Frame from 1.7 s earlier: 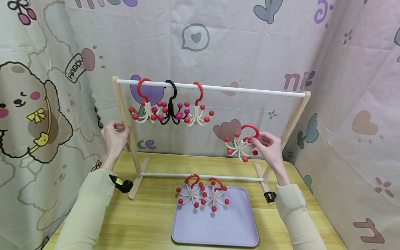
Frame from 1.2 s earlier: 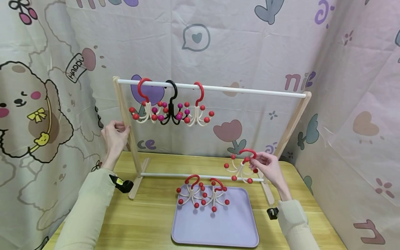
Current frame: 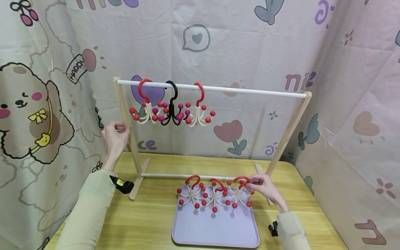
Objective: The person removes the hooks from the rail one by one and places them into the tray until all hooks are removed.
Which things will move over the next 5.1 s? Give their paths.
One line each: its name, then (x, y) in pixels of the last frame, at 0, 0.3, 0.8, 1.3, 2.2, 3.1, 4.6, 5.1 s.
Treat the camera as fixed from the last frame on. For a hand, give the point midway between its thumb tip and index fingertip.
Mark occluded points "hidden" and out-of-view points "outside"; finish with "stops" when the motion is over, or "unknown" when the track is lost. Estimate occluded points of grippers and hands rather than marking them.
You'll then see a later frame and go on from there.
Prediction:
right hand: (243, 186) (242, 187) (242, 188) (242, 189) (243, 185) (240, 165) (220, 114) (208, 105)

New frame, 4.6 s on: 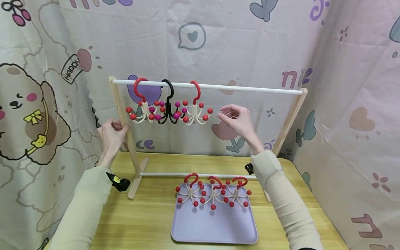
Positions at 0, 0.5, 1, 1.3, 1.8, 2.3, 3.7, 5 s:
cream multi-prong hook with red top and red balls: (196, 109) (196, 109) (196, 109) (195, 109) (194, 109) (195, 109) (197, 105) (207, 124)
right hand: (216, 112) (205, 104) (194, 97) (192, 97) (192, 97) (193, 96) (198, 97) (211, 120)

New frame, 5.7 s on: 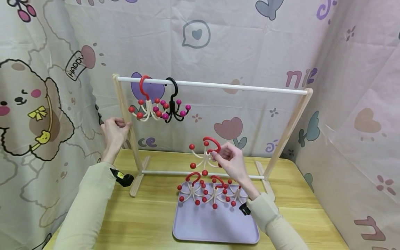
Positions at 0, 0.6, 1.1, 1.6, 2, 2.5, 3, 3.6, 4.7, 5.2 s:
cream multi-prong hook with red top and red balls: (206, 156) (200, 178) (194, 193) (191, 204) (189, 210) (189, 212) (189, 214) stops
right hand: (211, 154) (204, 175) (197, 189) (192, 202) (189, 207) (188, 210) (188, 211) (189, 213) (190, 213) (189, 208)

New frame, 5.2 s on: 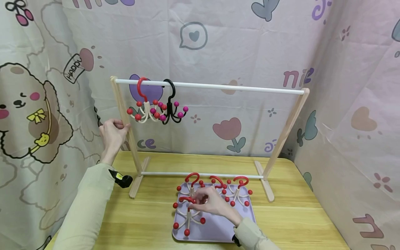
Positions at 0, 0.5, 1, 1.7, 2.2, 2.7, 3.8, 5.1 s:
right hand: (188, 208) (186, 201) (188, 189) (193, 162) (193, 143) (192, 128) (180, 106) (168, 94)

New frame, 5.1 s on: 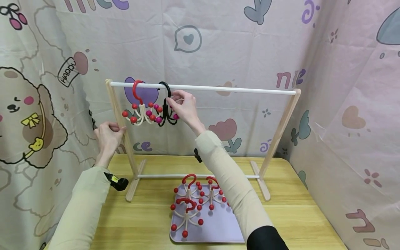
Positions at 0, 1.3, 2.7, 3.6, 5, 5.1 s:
black multi-prong hook with magenta balls: (166, 109) (169, 107) (175, 104) (191, 129) (210, 169) (210, 173)
right hand: (163, 96) (166, 96) (176, 99) (195, 127) (216, 169) (217, 172)

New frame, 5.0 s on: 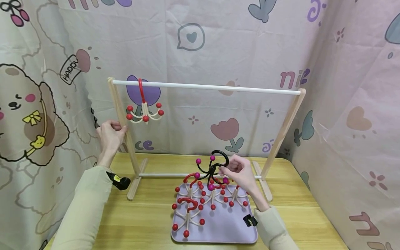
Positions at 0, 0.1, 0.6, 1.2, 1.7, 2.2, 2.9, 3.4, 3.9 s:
black multi-prong hook with magenta balls: (212, 169) (213, 173) (217, 186) (219, 200) (221, 206) (220, 210) (219, 215) (217, 217) (217, 219)
right hand: (219, 170) (220, 172) (224, 184) (225, 197) (224, 203) (222, 207) (220, 213) (220, 216) (220, 218)

